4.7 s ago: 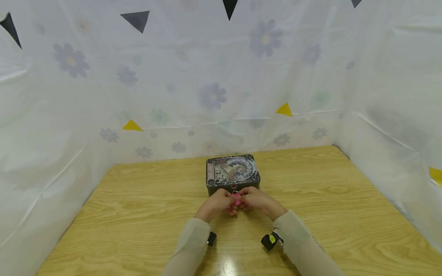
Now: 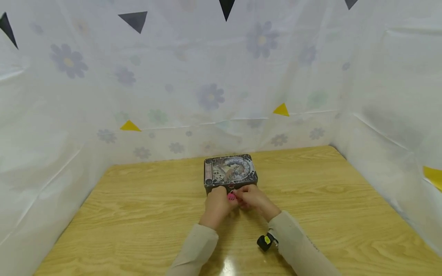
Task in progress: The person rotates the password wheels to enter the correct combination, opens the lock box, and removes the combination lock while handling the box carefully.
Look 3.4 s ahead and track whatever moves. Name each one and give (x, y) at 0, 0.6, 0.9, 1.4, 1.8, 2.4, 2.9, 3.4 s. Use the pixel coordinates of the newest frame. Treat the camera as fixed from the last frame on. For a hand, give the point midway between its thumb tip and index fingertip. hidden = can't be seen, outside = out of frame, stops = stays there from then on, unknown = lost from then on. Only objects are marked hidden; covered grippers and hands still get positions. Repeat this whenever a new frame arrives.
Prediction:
right hand: (237, 196) (238, 197) (239, 197) (240, 198) (240, 198) (241, 196) (245, 192) (249, 188)

